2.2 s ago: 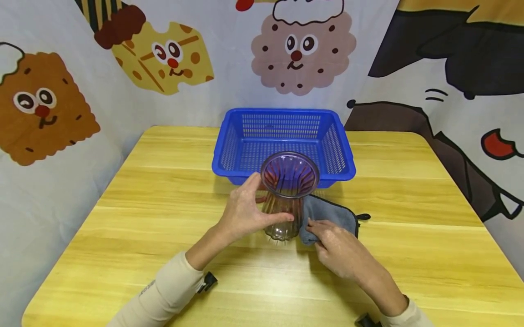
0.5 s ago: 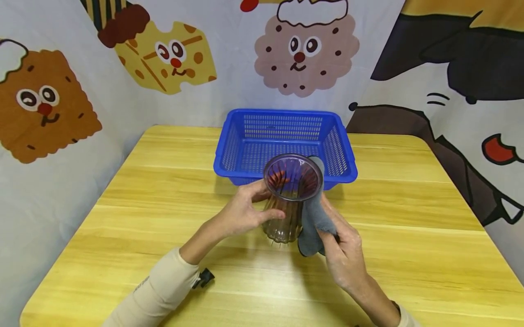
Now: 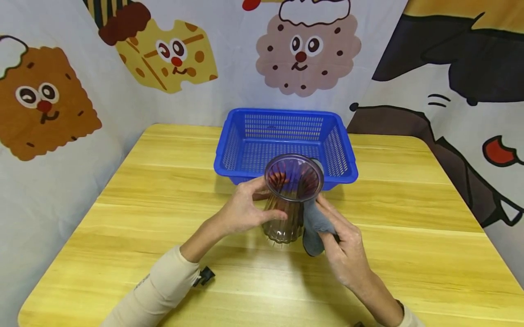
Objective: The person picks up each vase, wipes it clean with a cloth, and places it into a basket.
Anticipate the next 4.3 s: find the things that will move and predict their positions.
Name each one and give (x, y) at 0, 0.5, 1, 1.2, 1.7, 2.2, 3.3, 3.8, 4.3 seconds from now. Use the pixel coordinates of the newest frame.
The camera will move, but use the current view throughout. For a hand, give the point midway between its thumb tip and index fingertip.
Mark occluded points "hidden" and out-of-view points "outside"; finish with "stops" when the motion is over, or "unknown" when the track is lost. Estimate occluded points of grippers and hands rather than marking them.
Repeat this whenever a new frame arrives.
gray and blue cloth: (315, 216) (316, 221) (318, 224) (318, 224) (318, 224) (319, 225) (323, 223) (325, 221) (327, 221)
right hand: (319, 214) (320, 216) (323, 218) (324, 219) (323, 222) (323, 223) (317, 229) stops

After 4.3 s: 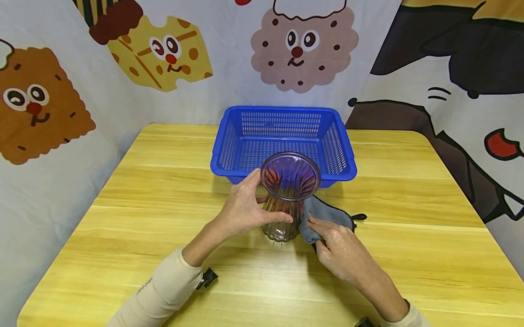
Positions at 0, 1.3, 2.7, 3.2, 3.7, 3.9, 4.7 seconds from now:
gray and blue cloth: (326, 220) (332, 218) (311, 221) stops
right hand: (314, 231) (338, 208) (318, 217) (319, 217) (319, 220) stops

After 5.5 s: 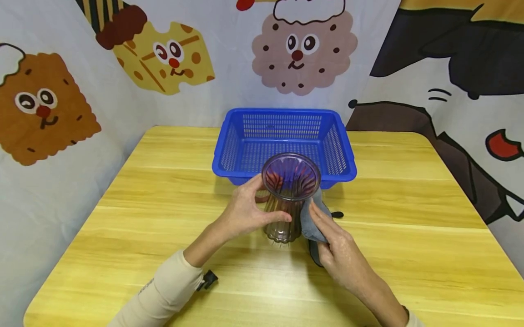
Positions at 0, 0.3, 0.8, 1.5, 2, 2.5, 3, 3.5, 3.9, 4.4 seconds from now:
gray and blue cloth: (313, 223) (314, 223) (318, 225) (323, 225) (326, 225) (328, 224) (330, 223) (331, 223) (335, 226) (336, 239)
right hand: (319, 224) (319, 224) (319, 227) (317, 230) (318, 232) (318, 233) (318, 235) (319, 238) (316, 243) (328, 234)

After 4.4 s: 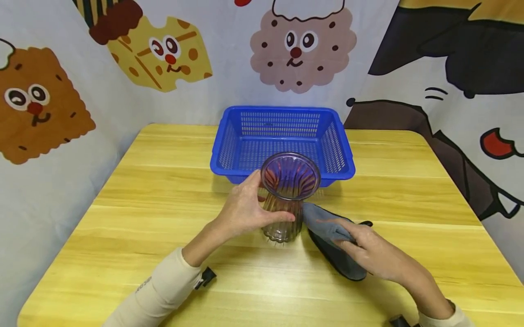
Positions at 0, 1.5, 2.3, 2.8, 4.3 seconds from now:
purple ribbed glass vase: (286, 201) (286, 201) (285, 202) (285, 202) (244, 188)
gray and blue cloth: (336, 238) (356, 223) stops
left hand: (288, 195) (288, 195) (290, 201) (290, 204) (248, 189)
right hand: (327, 232) (375, 201) (344, 162) (344, 162) unknown

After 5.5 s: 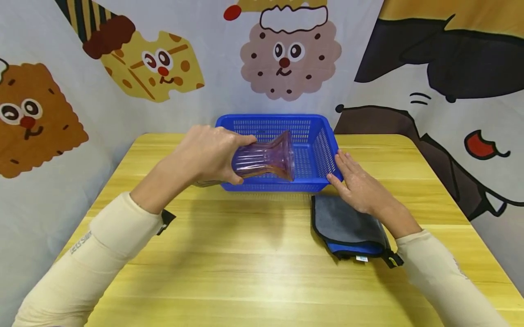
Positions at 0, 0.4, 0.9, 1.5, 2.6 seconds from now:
purple ribbed glass vase: (249, 160) (259, 148) (266, 148) (277, 156) (280, 165)
left hand: (252, 163) (262, 151) (269, 151) (277, 159) (279, 165)

